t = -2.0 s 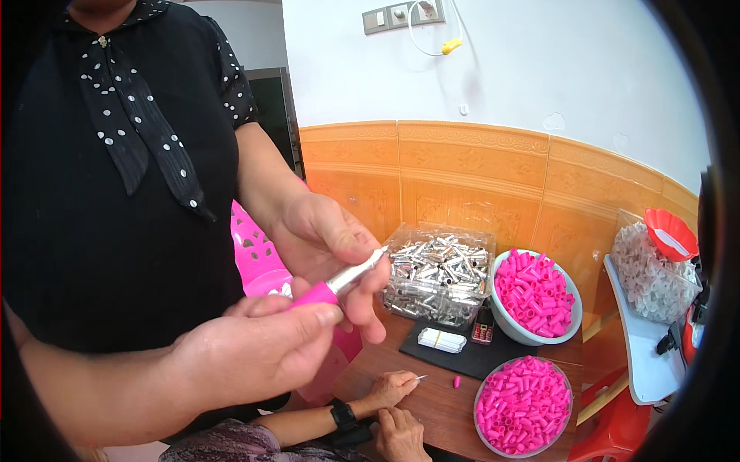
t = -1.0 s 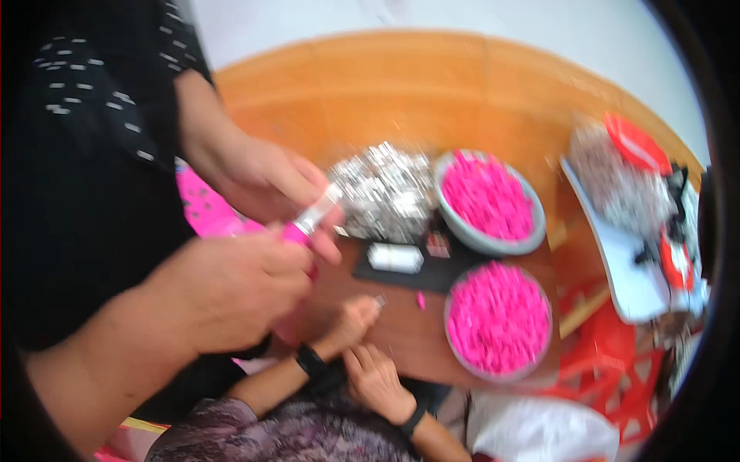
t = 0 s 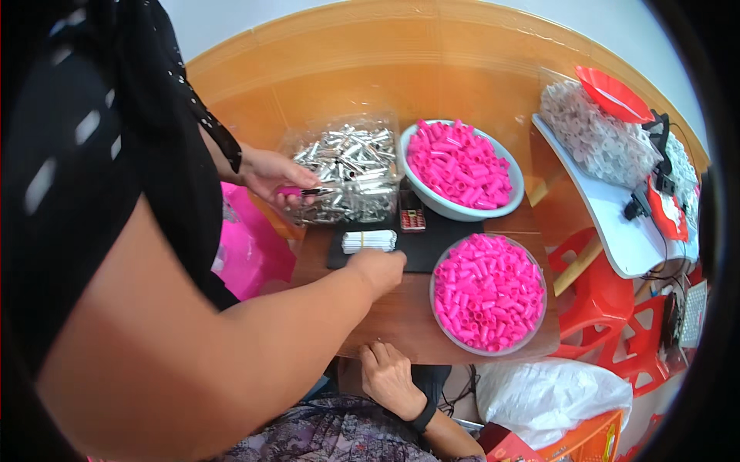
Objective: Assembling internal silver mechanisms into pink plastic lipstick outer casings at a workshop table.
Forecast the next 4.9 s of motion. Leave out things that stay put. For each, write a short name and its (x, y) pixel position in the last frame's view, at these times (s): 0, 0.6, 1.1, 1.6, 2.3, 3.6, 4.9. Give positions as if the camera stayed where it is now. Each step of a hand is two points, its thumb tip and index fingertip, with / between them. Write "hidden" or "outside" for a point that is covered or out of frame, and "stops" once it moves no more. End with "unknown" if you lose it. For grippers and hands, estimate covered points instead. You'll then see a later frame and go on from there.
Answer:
thin white pen refill: hidden (346, 293) (349, 291) (354, 289) (351, 286) (380, 304) (393, 291)
left hand: (334, 315)/(341, 318) (347, 297)/(354, 299) (348, 296)/(356, 297) (353, 296)/(359, 296) (353, 305)/(360, 304) (380, 311)/(388, 309) (403, 295)/(409, 302)
right hand: (364, 364)/(364, 351) (368, 365)/(367, 356) (367, 361)/(365, 350) (366, 360)/(367, 356) (365, 354)/(365, 349) (474, 355)/(476, 343) (477, 304)/(486, 302)

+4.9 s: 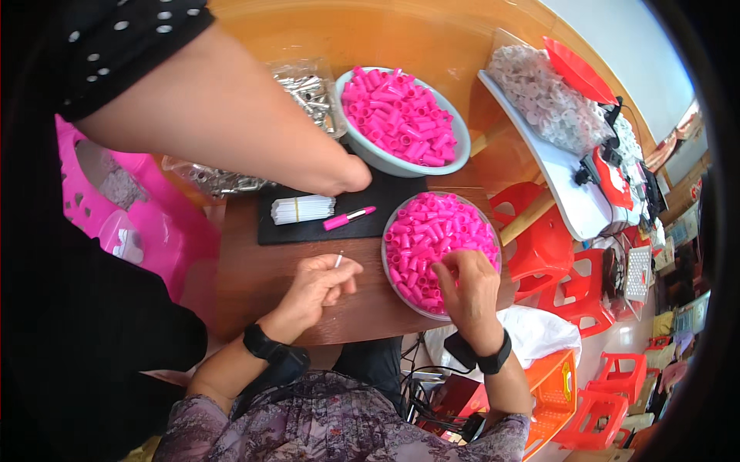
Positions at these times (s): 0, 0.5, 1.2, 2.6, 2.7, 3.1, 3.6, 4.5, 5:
thin white pen refill: (339, 261) (337, 287) (317, 290) (324, 253) (322, 250) hidden hidden (258, 288) (261, 287)
small pink tip cap: hidden (361, 296) (339, 280) (343, 259) stops
pink cylindrical outer casing: hidden hidden hidden hidden hidden (392, 151) (364, 193) (319, 327) (311, 329)
left hand: (351, 264)/(358, 270) (353, 283)/(362, 287) (329, 268)/(339, 269) (339, 261)/(335, 249) (338, 258)/(334, 247) (251, 120)/(249, 113) (254, 123)/(244, 123) (279, 283)/(289, 281) (280, 278)/(293, 280)
right hand: (436, 268)/(446, 265) (367, 300)/(368, 287) (417, 291)/(419, 280) (424, 132)/(430, 126) (425, 134)/(431, 128) (397, 157)/(400, 145) (382, 192)/(373, 180) (316, 337)/(313, 317) (317, 322)/(305, 315)

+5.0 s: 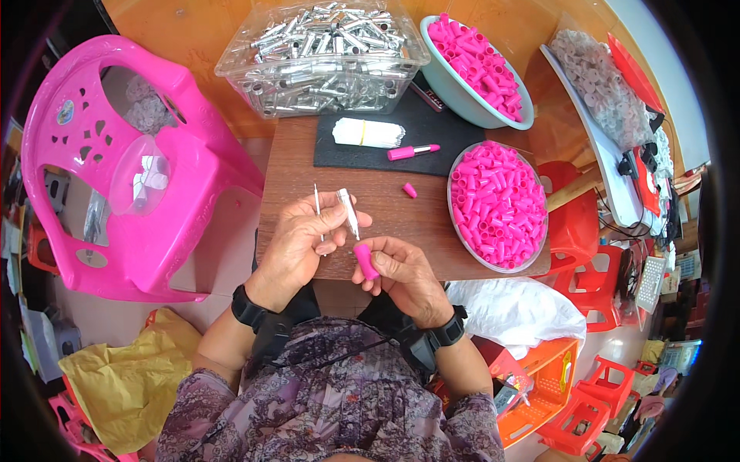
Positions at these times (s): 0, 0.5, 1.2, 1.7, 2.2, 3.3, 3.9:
thin white pen refill: (318, 209) (323, 215) (319, 202) (368, 207) (430, 213) hidden (414, 198)
pink cylindrical outer casing: (365, 261) (379, 253) (362, 219) (374, 198) (387, 175) stops
silver tapered inner barrel: (348, 213) (350, 227) (339, 213) (341, 215) (350, 224) (383, 238) (397, 222)
left hand: (342, 200)/(354, 204) (345, 217)/(354, 214) (339, 203)/(349, 206) (364, 218)/(370, 215) (351, 215)/(362, 218) (373, 242)/(384, 239) (395, 214)/(409, 217)
right hand: (376, 254)/(358, 247) (387, 252)/(376, 241) (375, 229)/(372, 213) (354, 203)/(355, 195) (454, 171)/(445, 174) (409, 236)/(402, 220) (413, 167)/(401, 159)

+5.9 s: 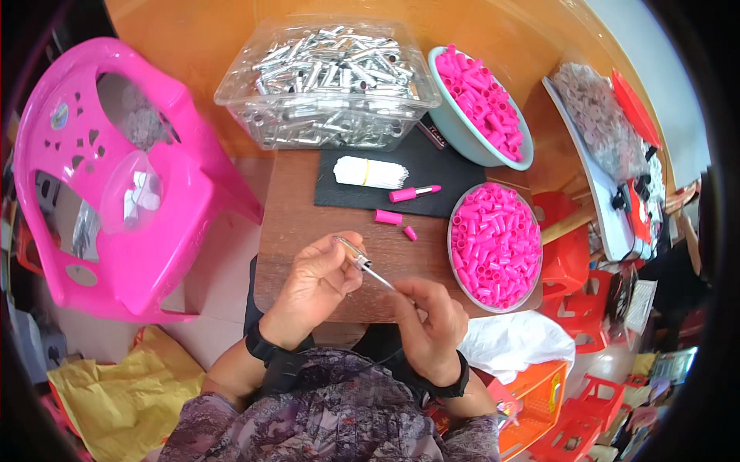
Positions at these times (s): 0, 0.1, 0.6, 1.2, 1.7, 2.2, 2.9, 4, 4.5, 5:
thin white pen refill: (380, 280) (372, 284) (390, 287) (398, 289) (410, 283) hidden hidden hidden hidden hidden
silver tapered inner barrel: (354, 254) (350, 253) (350, 252) (381, 263) (401, 278) (399, 279) (403, 284) (407, 294) stops
left hand: (340, 245)/(359, 240) (330, 242)/(358, 238) (329, 235)/(360, 238) (371, 263)/(382, 247) (413, 291)/(411, 265) (412, 292)/(410, 267) (416, 295)/(413, 273) (416, 303)/(418, 280) (417, 298)/(422, 276) (416, 299)/(424, 276)
right hand: (393, 296)/(400, 289) (385, 314)/(395, 303) (398, 327)/(416, 307) (397, 300)/(408, 291) (415, 290)/(410, 284) (416, 290)/(411, 284) (414, 293)/(410, 285) (415, 293)/(409, 288) (412, 289)/(409, 280) (410, 289)/(407, 280)

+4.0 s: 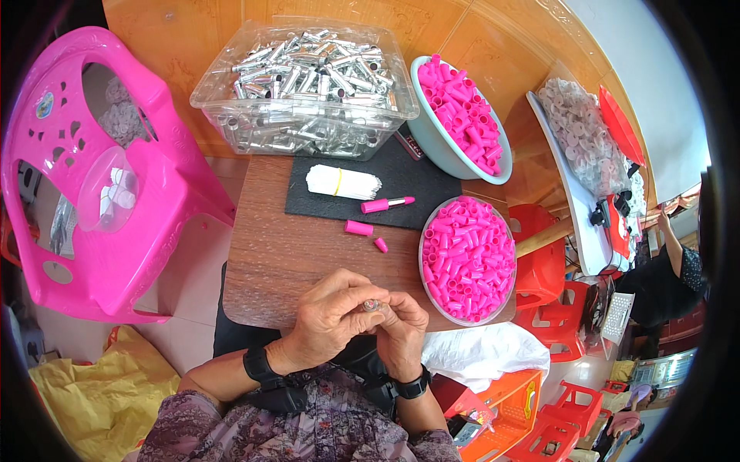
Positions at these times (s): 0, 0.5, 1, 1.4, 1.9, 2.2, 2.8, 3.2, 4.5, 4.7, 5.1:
silver tapered inner barrel: (372, 306) (373, 305) (376, 306) (377, 309) (376, 308) (370, 304) (368, 304) (343, 274) (343, 278) stops
left hand: (382, 315)/(384, 292) (383, 310)/(387, 288) (382, 311)/(389, 288) (383, 313)/(392, 291) (382, 313)/(389, 290) (380, 310)/(379, 289) (380, 312)/(375, 292) (330, 259)/(349, 268) (329, 256)/(352, 275) stops
right hand: (382, 304)/(376, 299) (379, 299)/(376, 290) (377, 299)/(374, 290) (376, 300)/(373, 291) (374, 304)/(371, 295) (372, 308)/(372, 299) (370, 305)/(368, 298) (358, 308)/(371, 293) (365, 320)/(381, 315) stops

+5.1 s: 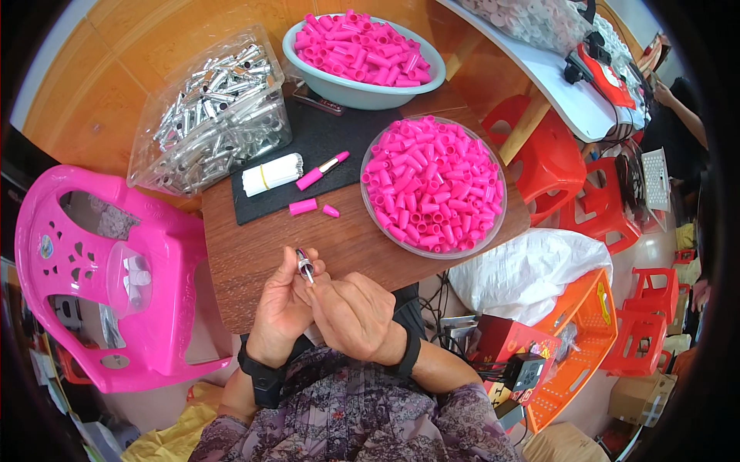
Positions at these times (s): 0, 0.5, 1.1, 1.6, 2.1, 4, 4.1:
thin white pen refill: (310, 277) (313, 277) (321, 263) (314, 258) (315, 242) (300, 273) (299, 273)
silver tapered inner barrel: (304, 262) (308, 261) (295, 251) (275, 247) (274, 261) (268, 249) (269, 249)
left hand: (282, 248)/(310, 254) (286, 250)/(312, 255) (275, 246)/(297, 238) (257, 244)/(276, 236) (255, 251)/(275, 247) (246, 240)/(271, 233) (247, 240)/(272, 233)
right hand: (320, 290)/(320, 281) (322, 288)/(324, 282) (334, 273)/(335, 267) (345, 267)/(346, 263) (346, 259)/(347, 255) (332, 290)/(335, 288) (331, 290)/(333, 288)

